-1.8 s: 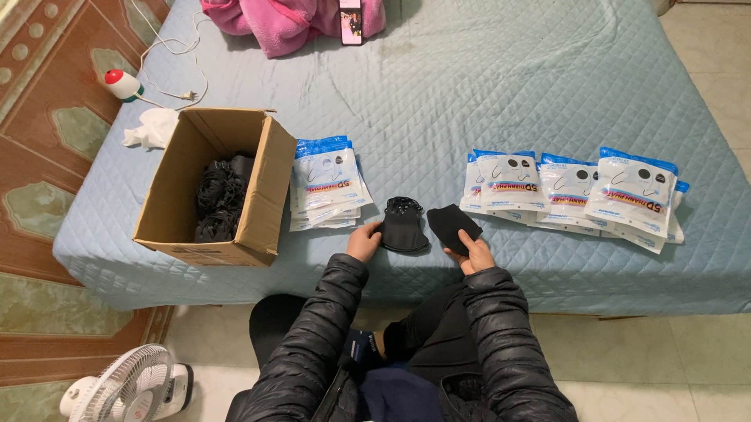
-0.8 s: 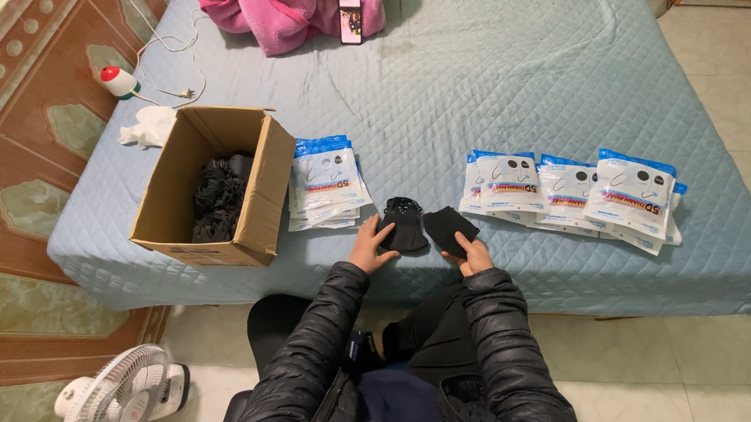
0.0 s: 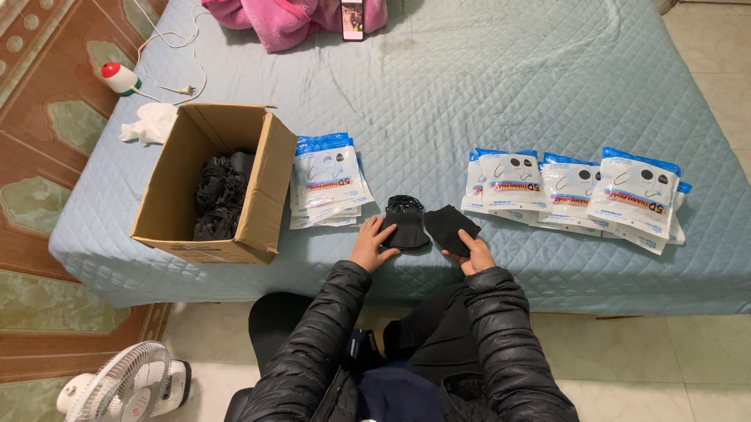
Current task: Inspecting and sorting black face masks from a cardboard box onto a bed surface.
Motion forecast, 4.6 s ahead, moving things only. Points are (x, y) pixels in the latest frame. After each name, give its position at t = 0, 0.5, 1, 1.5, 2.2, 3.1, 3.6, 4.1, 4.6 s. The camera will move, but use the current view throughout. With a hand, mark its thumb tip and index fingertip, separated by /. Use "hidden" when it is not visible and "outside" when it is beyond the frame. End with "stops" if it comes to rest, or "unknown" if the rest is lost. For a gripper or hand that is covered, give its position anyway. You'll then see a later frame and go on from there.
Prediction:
left hand: (401, 250)/(398, 223) (401, 250)/(398, 222) (402, 250)/(398, 222) (401, 251)/(398, 223) (401, 251)/(398, 223) (400, 252)/(396, 220) (417, 240)/(410, 215) (415, 234)/(414, 223) (403, 234)/(405, 226)
right hand: (460, 228)/(455, 230) (463, 226)/(451, 230) (460, 228)/(451, 231) (458, 228)/(452, 229) (458, 230)/(453, 231) (456, 231)/(452, 232) (448, 235)/(447, 233) (445, 236)/(444, 232) (450, 231)/(447, 229)

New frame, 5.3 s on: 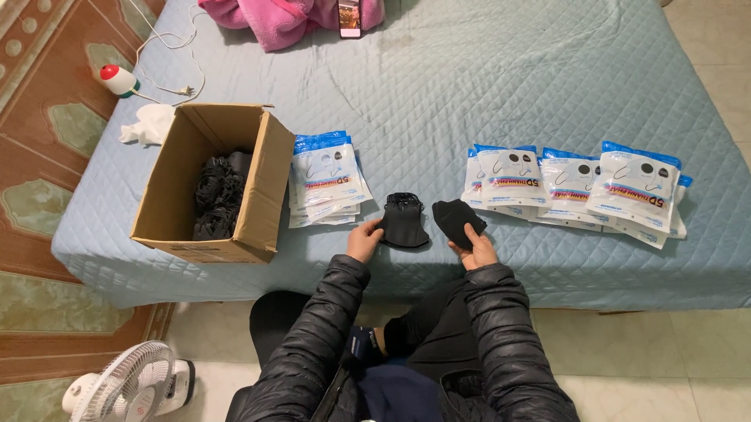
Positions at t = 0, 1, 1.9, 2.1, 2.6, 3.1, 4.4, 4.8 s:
small stack of black face masks: (458, 223) (454, 224) (432, 241) (430, 240) (429, 240) (430, 240) (438, 234) (439, 232)
left hand: (382, 232)/(382, 220) (400, 237)/(384, 207) (404, 252)/(397, 213) stops
right hand: (467, 223)/(462, 225) (467, 222)/(461, 226) (439, 235)/(437, 244) (437, 237)/(434, 245) (438, 237)/(435, 249) (439, 236)/(435, 244) (449, 231)/(442, 232) (454, 228)/(443, 228)

